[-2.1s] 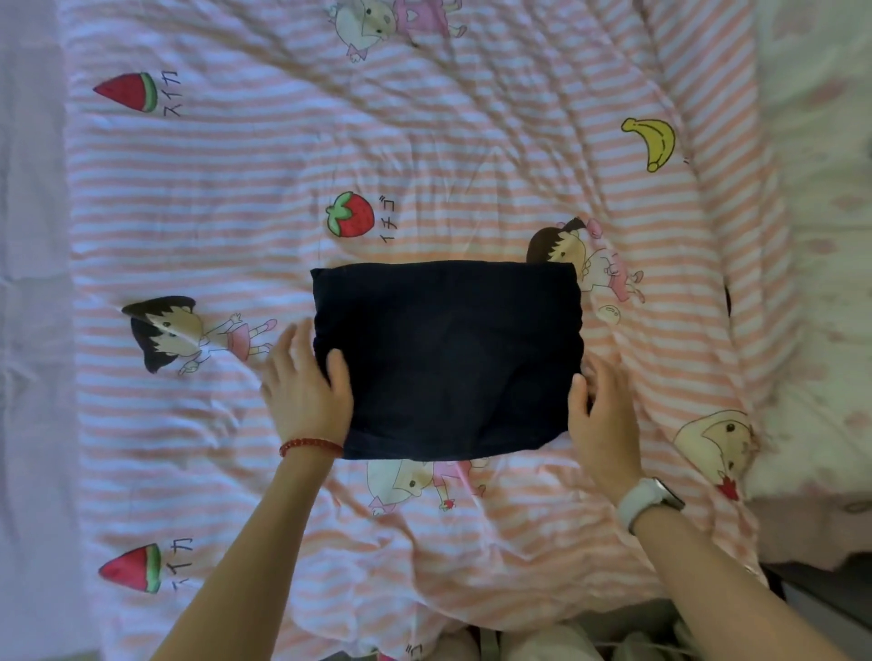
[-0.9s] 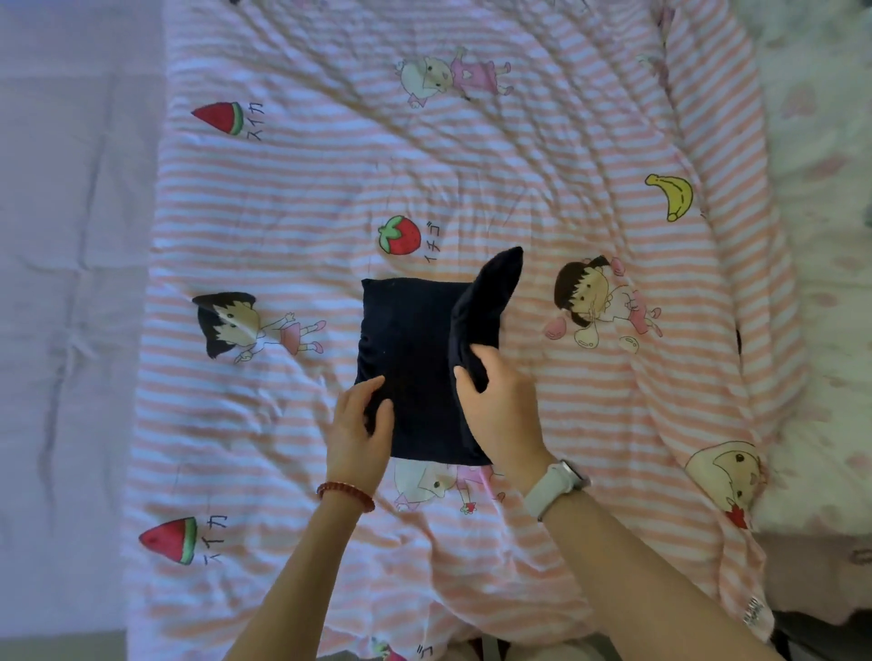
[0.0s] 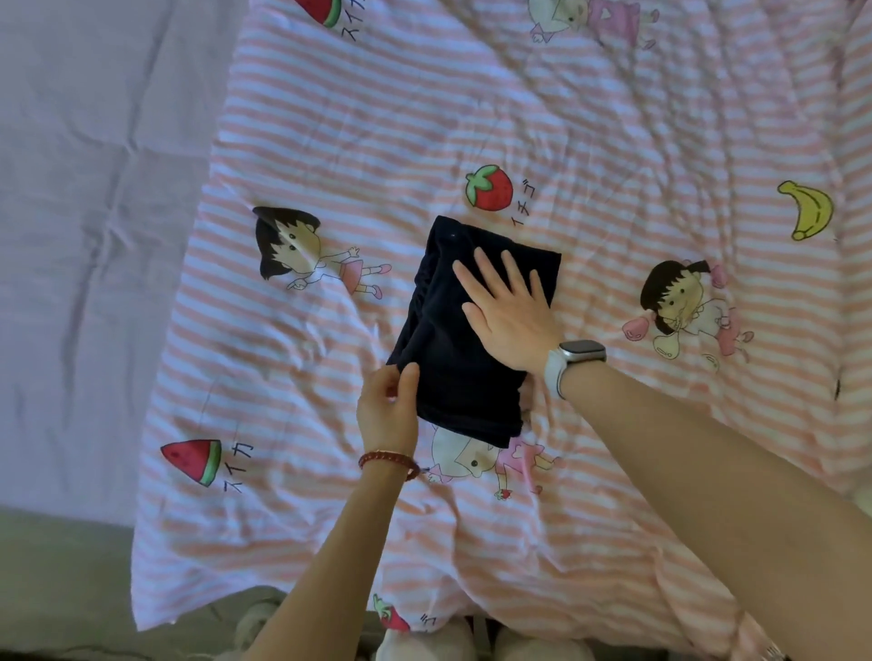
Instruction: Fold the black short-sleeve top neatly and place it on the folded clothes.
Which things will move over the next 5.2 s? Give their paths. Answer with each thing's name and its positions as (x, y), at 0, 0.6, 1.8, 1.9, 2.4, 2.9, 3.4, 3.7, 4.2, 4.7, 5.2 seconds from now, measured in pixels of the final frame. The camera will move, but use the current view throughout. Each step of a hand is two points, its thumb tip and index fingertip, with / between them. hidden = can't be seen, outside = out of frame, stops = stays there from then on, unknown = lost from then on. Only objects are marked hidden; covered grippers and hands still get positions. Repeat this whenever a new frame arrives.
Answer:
black short-sleeve top: (470, 334) (483, 321) (468, 335) (467, 332) (476, 333) (476, 336) (465, 331) (471, 327) (484, 348) (453, 385) outside
left hand: (408, 364)/(411, 386) (440, 328)/(428, 327) (405, 317)/(408, 322) (399, 322)/(401, 324) (459, 309)/(450, 266) (466, 285)/(452, 240) (439, 376)/(406, 356) (459, 356)/(396, 326) (445, 368)/(415, 359) (378, 386)/(361, 379) outside
right hand: (467, 302)/(459, 259) (464, 438)/(453, 403) (456, 215)/(456, 227) (473, 207)/(472, 221) (496, 281)/(482, 249) (503, 307)/(495, 272) (499, 270)/(509, 247) (496, 268)/(495, 257) (528, 286)/(533, 266) (520, 339)/(521, 311) (321, 582)/(323, 578)

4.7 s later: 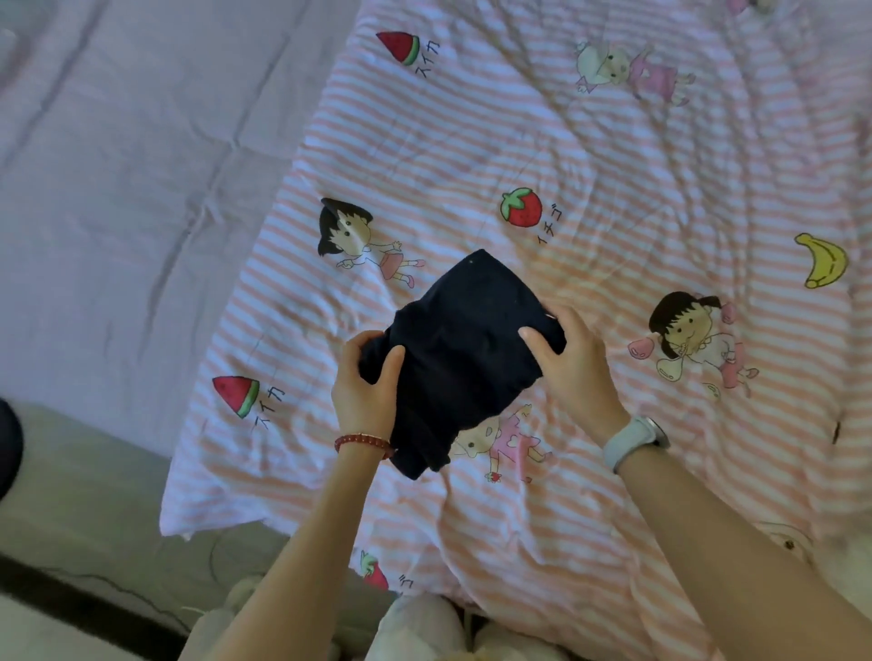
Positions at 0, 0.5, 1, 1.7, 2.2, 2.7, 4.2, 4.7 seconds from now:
black short-sleeve top: (461, 357) (223, 561) outside outside outside outside outside outside
left hand: (397, 348)/(385, 338) (163, 545)/(142, 541) outside outside outside outside outside outside
right hand: (524, 327)/(529, 304) (323, 489)/(325, 487) outside outside outside outside outside outside

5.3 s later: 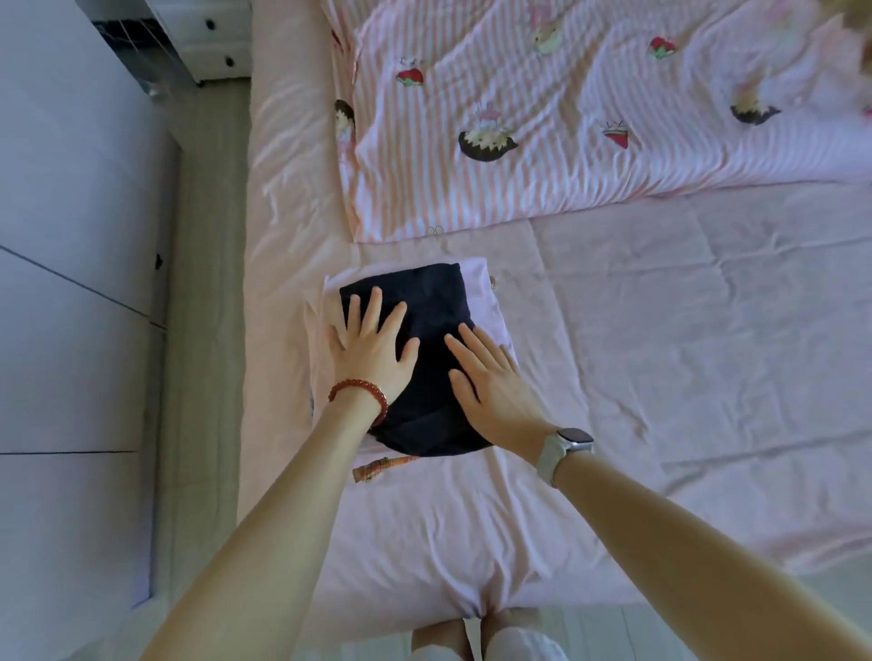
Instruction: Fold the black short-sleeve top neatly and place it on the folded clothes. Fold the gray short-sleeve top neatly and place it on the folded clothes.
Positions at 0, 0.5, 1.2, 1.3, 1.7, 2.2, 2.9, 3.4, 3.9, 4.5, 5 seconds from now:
left hand: (412, 332)/(398, 296) (589, 413)/(573, 372) outside outside outside outside outside outside outside outside outside
right hand: (453, 367)/(449, 328) (750, 458)/(734, 419) outside outside outside outside outside outside outside outside outside

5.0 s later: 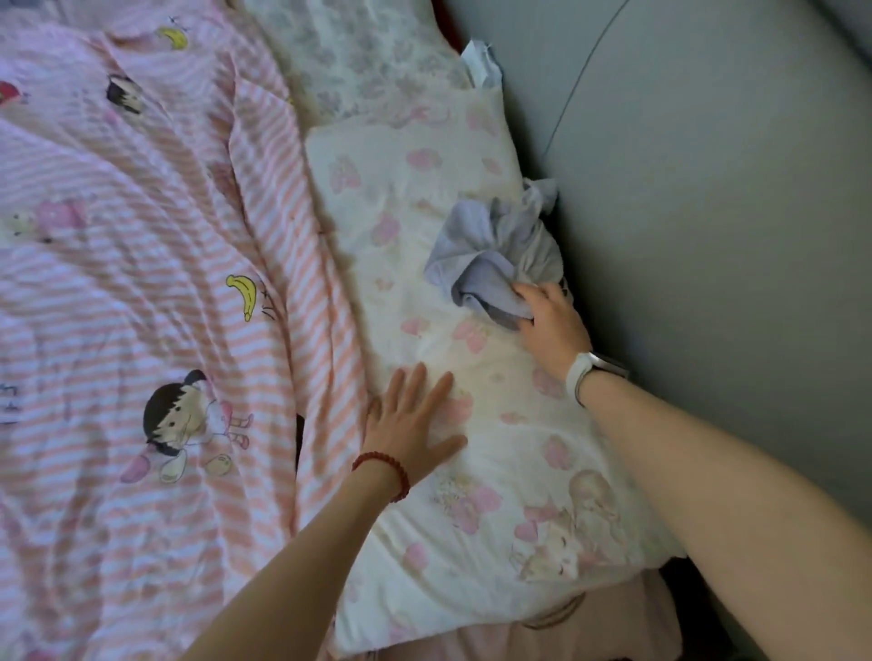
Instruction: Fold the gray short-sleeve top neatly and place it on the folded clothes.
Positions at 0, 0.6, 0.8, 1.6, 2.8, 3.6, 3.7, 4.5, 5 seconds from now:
gray short-sleeve top with dog print: (496, 256) (215, 472) outside outside outside outside outside outside outside
left hand: (462, 431)/(447, 368) (69, 500)/(77, 467) outside outside outside outside outside outside outside
right hand: (520, 313)/(516, 282) (141, 498)/(105, 475) outside outside outside outside outside outside outside

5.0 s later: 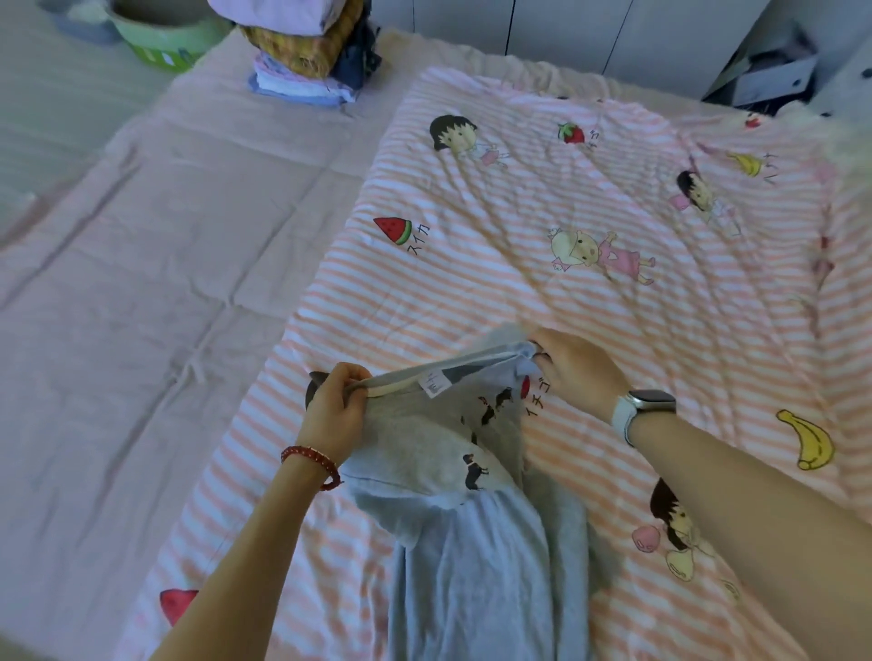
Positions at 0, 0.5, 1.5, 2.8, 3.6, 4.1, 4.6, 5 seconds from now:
gray short-sleeve top with dog print: (474, 497) outside outside (505, 538) (504, 573) (504, 560) (506, 574) (510, 588)
left hand: (354, 385)/(370, 380) (358, 616)/(353, 550) outside/(348, 637) (410, 657)/outside (308, 643)/(303, 634) outside outside (448, 610)/(438, 553)
right hand: (535, 349)/(534, 357) (834, 626)/(831, 620) unknown

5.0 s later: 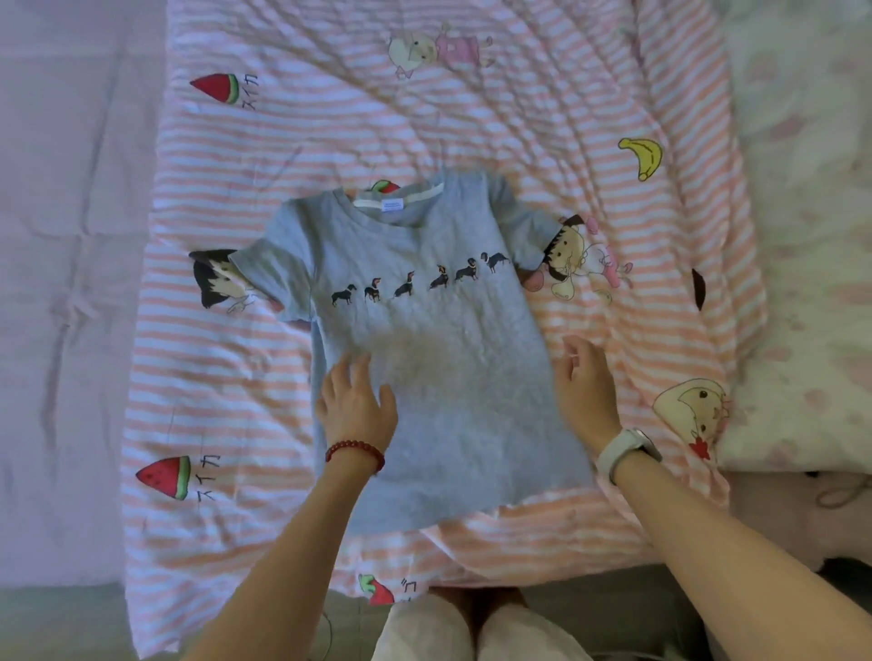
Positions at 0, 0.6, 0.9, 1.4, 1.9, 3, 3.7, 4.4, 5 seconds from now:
gray short-sleeve top with dog print: (429, 352) (434, 331) (445, 316) (450, 316) (449, 319) (437, 319) (422, 346) (432, 322) (427, 332)
left hand: (383, 383)/(363, 351) (481, 222)/(472, 183) (503, 239)/(496, 199) (498, 241)/(490, 201) (499, 242)/(491, 204) (435, 271)/(426, 245) (408, 312)/(391, 280) (484, 179)/(469, 194) (483, 189)/(464, 192)
right hand: (563, 351)/(561, 337) (552, 220)/(547, 232) (594, 179)/(594, 183) (560, 241)/(565, 239) (554, 252)/(547, 262) (522, 173)/(527, 174) (483, 326)/(479, 289) (507, 278)/(502, 278) (488, 320)/(479, 295)

